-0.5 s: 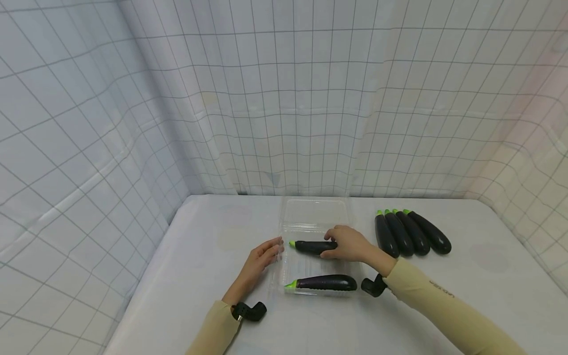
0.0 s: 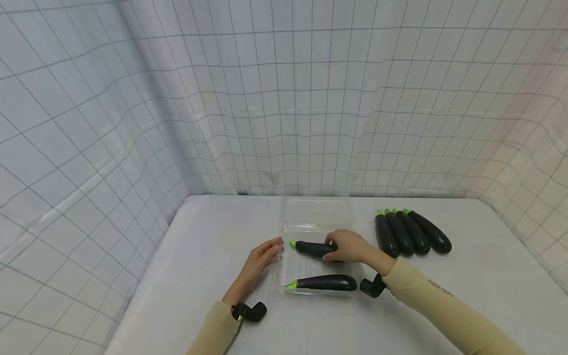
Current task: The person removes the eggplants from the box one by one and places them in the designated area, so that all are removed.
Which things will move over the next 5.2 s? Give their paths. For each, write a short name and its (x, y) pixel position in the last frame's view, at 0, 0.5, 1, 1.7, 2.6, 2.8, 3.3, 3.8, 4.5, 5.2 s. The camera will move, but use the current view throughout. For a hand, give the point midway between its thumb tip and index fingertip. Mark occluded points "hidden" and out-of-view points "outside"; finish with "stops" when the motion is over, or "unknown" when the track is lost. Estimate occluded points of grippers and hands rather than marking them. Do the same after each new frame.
dark purple eggplant with green stem: (320, 250) (320, 253) (318, 251) (319, 249) (324, 235) (326, 232) (334, 223) (351, 213) (390, 200) (421, 200)
right hand: (316, 251) (317, 254) (314, 253) (314, 251) (319, 239) (320, 236) (328, 228) (345, 217) (384, 206) (414, 203)

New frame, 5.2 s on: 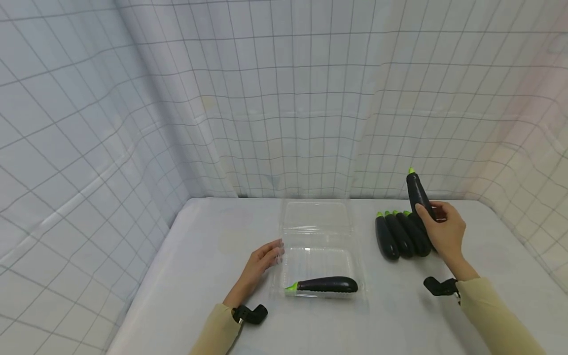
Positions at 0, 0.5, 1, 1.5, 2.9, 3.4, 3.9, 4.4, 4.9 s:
dark purple eggplant with green stem: (421, 201) (440, 205) (449, 212) (447, 224) (445, 229) (445, 229) (450, 232) stops
right hand: (414, 205) (434, 207) (445, 214) (445, 226) (443, 232) (446, 232) (449, 232) (432, 214) (365, 221)

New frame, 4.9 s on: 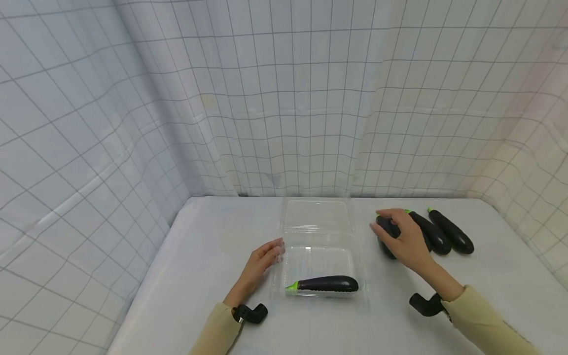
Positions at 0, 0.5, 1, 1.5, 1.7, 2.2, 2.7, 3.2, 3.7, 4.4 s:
dark purple eggplant with green stem: (325, 284) (325, 284) (325, 284) (324, 283) (324, 284) (324, 284) (323, 277) (323, 264) (328, 247) (357, 220)
right hand: (366, 220) (321, 254) (311, 285) (309, 282) (311, 283) (315, 284) (314, 277) (313, 262) (319, 246) (349, 219)

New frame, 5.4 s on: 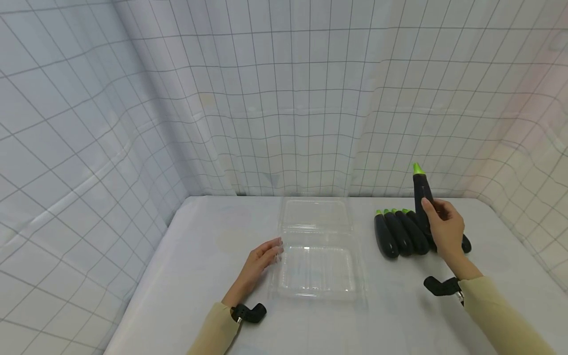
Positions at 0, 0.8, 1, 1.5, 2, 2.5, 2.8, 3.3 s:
dark purple eggplant with green stem: (425, 205) (464, 210) (467, 215) (468, 219) (462, 224) stops
right hand: (417, 201) (457, 211) (461, 216) (463, 220) (457, 223) stops

